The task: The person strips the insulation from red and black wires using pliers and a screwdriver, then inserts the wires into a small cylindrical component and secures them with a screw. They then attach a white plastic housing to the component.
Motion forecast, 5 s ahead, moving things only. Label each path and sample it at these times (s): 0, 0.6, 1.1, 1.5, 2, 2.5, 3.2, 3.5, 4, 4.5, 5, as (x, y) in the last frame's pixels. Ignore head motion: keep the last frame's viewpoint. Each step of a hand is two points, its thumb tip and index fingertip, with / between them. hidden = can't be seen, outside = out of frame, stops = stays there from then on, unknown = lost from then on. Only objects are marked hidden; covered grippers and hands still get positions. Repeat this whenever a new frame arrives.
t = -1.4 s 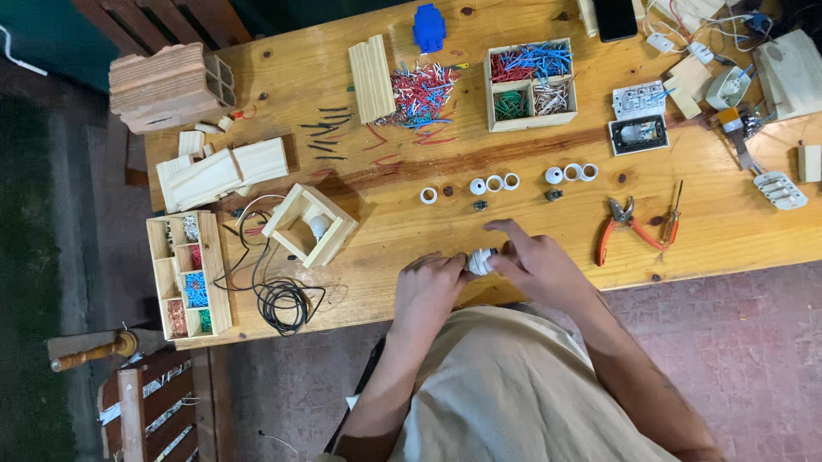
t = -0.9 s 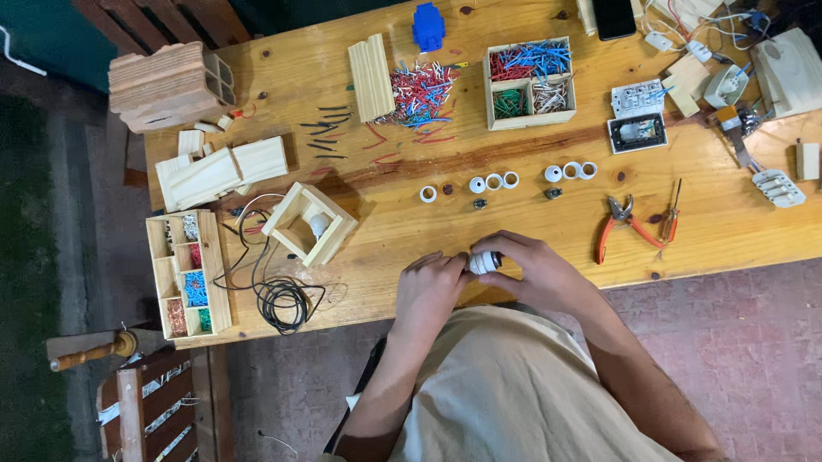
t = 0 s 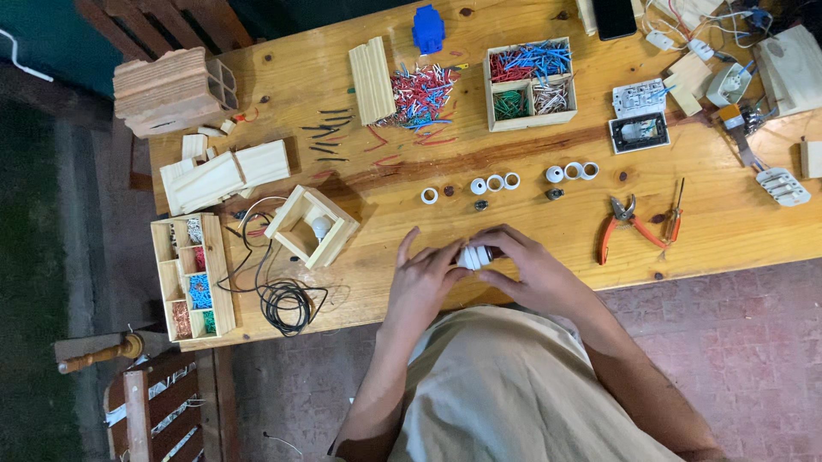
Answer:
white lamp socket with red and black wires: (474, 257) (468, 252) (473, 237) (473, 236) (471, 234) (460, 231) (451, 241) (431, 240) (431, 242) (398, 247) (360, 250)
left hand: (471, 272)/(464, 245) (457, 269)/(452, 251) (464, 255)/(456, 234) (468, 241)/(460, 215) (464, 232)/(464, 215) (449, 231)/(455, 216) (441, 245)/(443, 226) (416, 247)/(424, 225) (435, 252)/(423, 229) (399, 253)/(392, 238) (359, 257)/(350, 242)
right hand: (476, 273)/(472, 242) (470, 264)/(465, 235) (480, 245)/(480, 229) (479, 249)/(486, 224) (475, 240)/(476, 224) (468, 240)/(466, 219) (463, 242)/(457, 235) (450, 244)/(458, 229) (448, 252)/(453, 252) (452, 251)/(453, 240) (431, 208)/(425, 194)

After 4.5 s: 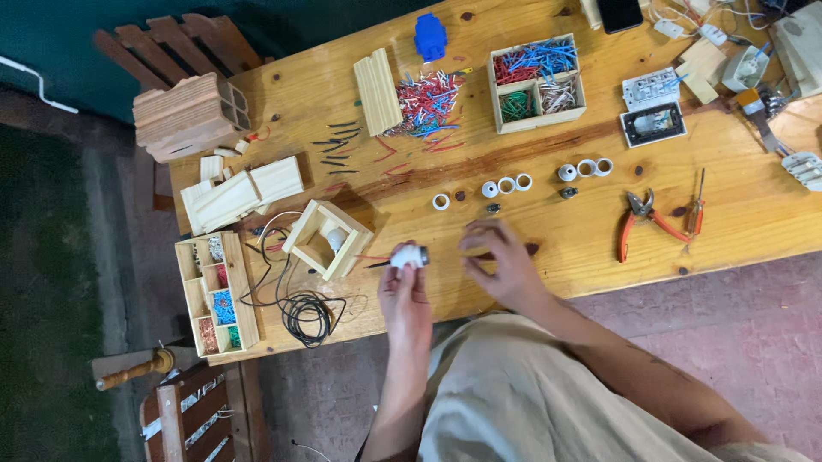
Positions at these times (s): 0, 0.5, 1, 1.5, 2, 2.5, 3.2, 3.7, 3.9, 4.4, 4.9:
white lamp socket with red and black wires: (410, 257) (372, 261) (407, 245) (445, 238) (458, 237) (465, 240) (469, 242) (486, 242) (484, 241) (485, 240) (476, 242)
white plastic socket collar: (441, 201) (448, 208) (456, 215) (474, 238) (490, 236) (498, 239) (498, 243) (514, 244) (510, 242) (513, 240) (504, 241)
left hand: (411, 263)/(403, 248) (372, 269)/(362, 254) (409, 253)/(398, 233) (449, 247)/(437, 222) (462, 246)/(450, 221) (472, 247)/(461, 222) (476, 251)/(465, 227) (496, 251)/(483, 224) (493, 249)/(480, 223) (492, 250)/(484, 227) (481, 251)/(475, 233)
right hand: (464, 258)/(463, 247) (442, 213)/(436, 200) (458, 229)/(467, 224) (471, 254)/(474, 222) (485, 253)/(489, 229) (492, 254)/(498, 227) (499, 258)/(498, 228) (518, 243)/(517, 240) (510, 260)/(506, 214) (509, 257)/(507, 230) (499, 257)/(498, 232)

